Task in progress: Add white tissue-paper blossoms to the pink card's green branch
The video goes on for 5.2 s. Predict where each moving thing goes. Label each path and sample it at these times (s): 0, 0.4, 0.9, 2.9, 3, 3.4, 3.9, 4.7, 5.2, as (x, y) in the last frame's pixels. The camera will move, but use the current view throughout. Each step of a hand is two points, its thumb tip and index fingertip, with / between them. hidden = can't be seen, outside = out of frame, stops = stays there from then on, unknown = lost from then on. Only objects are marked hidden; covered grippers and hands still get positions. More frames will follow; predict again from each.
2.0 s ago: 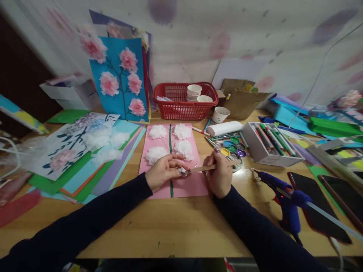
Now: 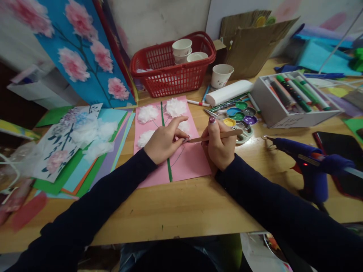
wooden pencil: (214, 137) (212, 138) (211, 137) (222, 125) (221, 124) (221, 126) (225, 128) (215, 135) (213, 140)
white tissue-paper piece: hidden hidden hidden hidden hidden hidden (126, 131) (169, 145) (172, 153)
left hand: (185, 141)/(191, 124) (184, 141)/(192, 123) (182, 140)/(193, 125) (55, 135)/(53, 125) (63, 134)/(55, 125) (57, 137)/(48, 125) (125, 134)/(124, 128) (166, 142)/(168, 139) (170, 150)/(173, 144)
right hand: (212, 117)/(204, 140) (205, 121)/(202, 140) (207, 121)/(202, 140) (212, 118)/(207, 113) (211, 118)/(206, 114) (210, 119)/(205, 116) (213, 119)/(205, 119) (209, 125)/(200, 135) (210, 128)/(203, 146)

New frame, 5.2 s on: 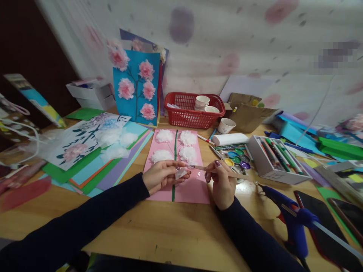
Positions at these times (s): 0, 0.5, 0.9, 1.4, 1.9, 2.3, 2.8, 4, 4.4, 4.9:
wooden pencil: (218, 172) (215, 179) (216, 177) (218, 175) (215, 178) (214, 178) (221, 175) (226, 168) (221, 163) (221, 161)
white tissue-paper piece: (181, 174) (183, 180) (183, 178) (187, 175) (186, 180) (187, 182) (188, 179) (189, 170) (200, 168) (199, 165)
left hand: (180, 171)/(184, 166) (187, 178)/(185, 169) (184, 174)/(186, 172) (187, 177)/(185, 170) (189, 182)/(189, 172) (190, 184)/(191, 174) (189, 181)/(189, 170) (190, 172)/(183, 169) (199, 169)/(198, 165) (198, 167)/(198, 165)
right hand: (218, 162)/(210, 174) (212, 163)/(202, 182) (215, 162)/(203, 179) (221, 161)/(209, 175) (212, 163)/(203, 181) (213, 163)/(202, 180) (220, 160)/(215, 178) (226, 155)/(215, 169) (220, 152)/(211, 165) (221, 151)/(211, 162)

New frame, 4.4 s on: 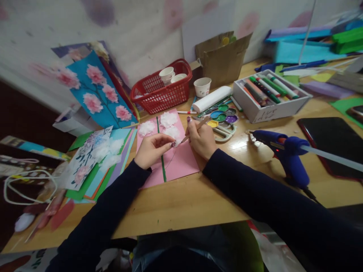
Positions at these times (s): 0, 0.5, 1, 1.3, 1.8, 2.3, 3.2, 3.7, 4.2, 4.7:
wooden pencil: (195, 129) (196, 127) (193, 130) (191, 130) (200, 127) (202, 126) (199, 127) (192, 130) (187, 138) (184, 142)
white tissue-paper piece: hidden hidden hidden hidden hidden hidden hidden (141, 150) (165, 158) (164, 161)
left hand: (174, 145)/(174, 142) (179, 142)/(180, 141) (177, 142)/(179, 138) (178, 142)/(180, 140) (158, 149)/(160, 146) (73, 143)/(77, 140) (95, 145)/(97, 145) (139, 154)/(143, 157) (164, 160)/(165, 163) (163, 159)/(169, 164)
right hand: (189, 119)/(187, 135) (191, 118)/(188, 132) (186, 121)/(185, 134) (184, 126)/(183, 135) (195, 116)/(192, 133) (197, 116)/(194, 131) (195, 118)/(193, 130) (185, 120)/(186, 132) (181, 125)/(182, 142) (176, 130)/(179, 147)

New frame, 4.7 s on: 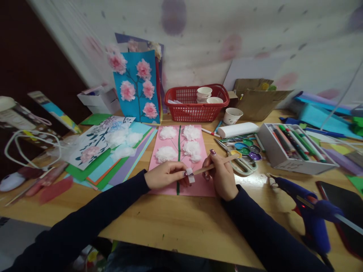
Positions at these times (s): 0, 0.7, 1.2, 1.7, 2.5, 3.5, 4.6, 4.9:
wooden pencil: (215, 165) (222, 165) (226, 175) (220, 175) (221, 172) (217, 161) stops
white tissue-paper piece: (190, 175) (187, 169) (190, 180) (190, 180) (191, 179) (193, 165) (197, 161) (197, 161)
left hand: (192, 174)/(192, 180) (189, 167)/(185, 173) (194, 181)/(191, 183) (194, 182)/(192, 186) (193, 179)/(191, 184) (187, 163)/(190, 162) (191, 158)/(193, 160) (192, 158)/(193, 160)
right hand: (211, 151)/(207, 167) (221, 151)/(212, 166) (225, 158)/(219, 177) (217, 159)/(211, 176) (223, 155)/(216, 172) (209, 152)/(206, 163) (211, 151)/(208, 160) (214, 151)/(209, 162)

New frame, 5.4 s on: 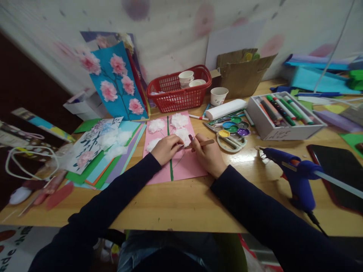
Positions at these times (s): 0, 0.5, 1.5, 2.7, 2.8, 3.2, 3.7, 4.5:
wooden pencil: (200, 144) (205, 142) (215, 139) (210, 142) (210, 142) (212, 143) (210, 143) (208, 144)
left hand: (181, 145)/(183, 147) (171, 148)/(182, 146) (100, 146)/(104, 143) (95, 149)/(99, 145) (98, 149)/(99, 146) (113, 137)/(114, 135) (123, 138)/(121, 137) (173, 152)/(169, 144)
right hand: (191, 138)/(192, 148) (198, 133)/(196, 147) (211, 126)/(204, 139) (205, 131)/(200, 145) stops

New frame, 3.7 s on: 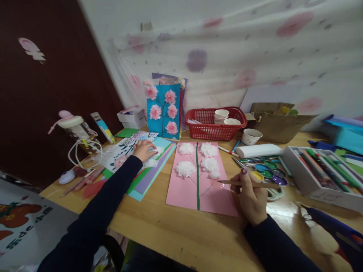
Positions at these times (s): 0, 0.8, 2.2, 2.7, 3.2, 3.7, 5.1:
wooden pencil: (247, 184) (246, 184) (242, 185) (241, 185) (254, 181) (251, 178) (237, 179)
white tissue-paper piece: hidden (207, 180) (209, 188) (207, 187) (205, 183) (208, 177) (208, 173)
left hand: (156, 152)/(155, 151) (208, 181)/(204, 172) (213, 192)/(211, 179) (214, 187)/(210, 176) (209, 186)/(205, 172) (216, 179)/(213, 160) (206, 188)/(204, 165)
right hand: (243, 171)/(234, 183) (243, 170)/(234, 184) (240, 171)/(232, 185) (238, 171)/(231, 186) (252, 169)/(239, 179) (252, 167)/(240, 177) (237, 169)/(233, 180)

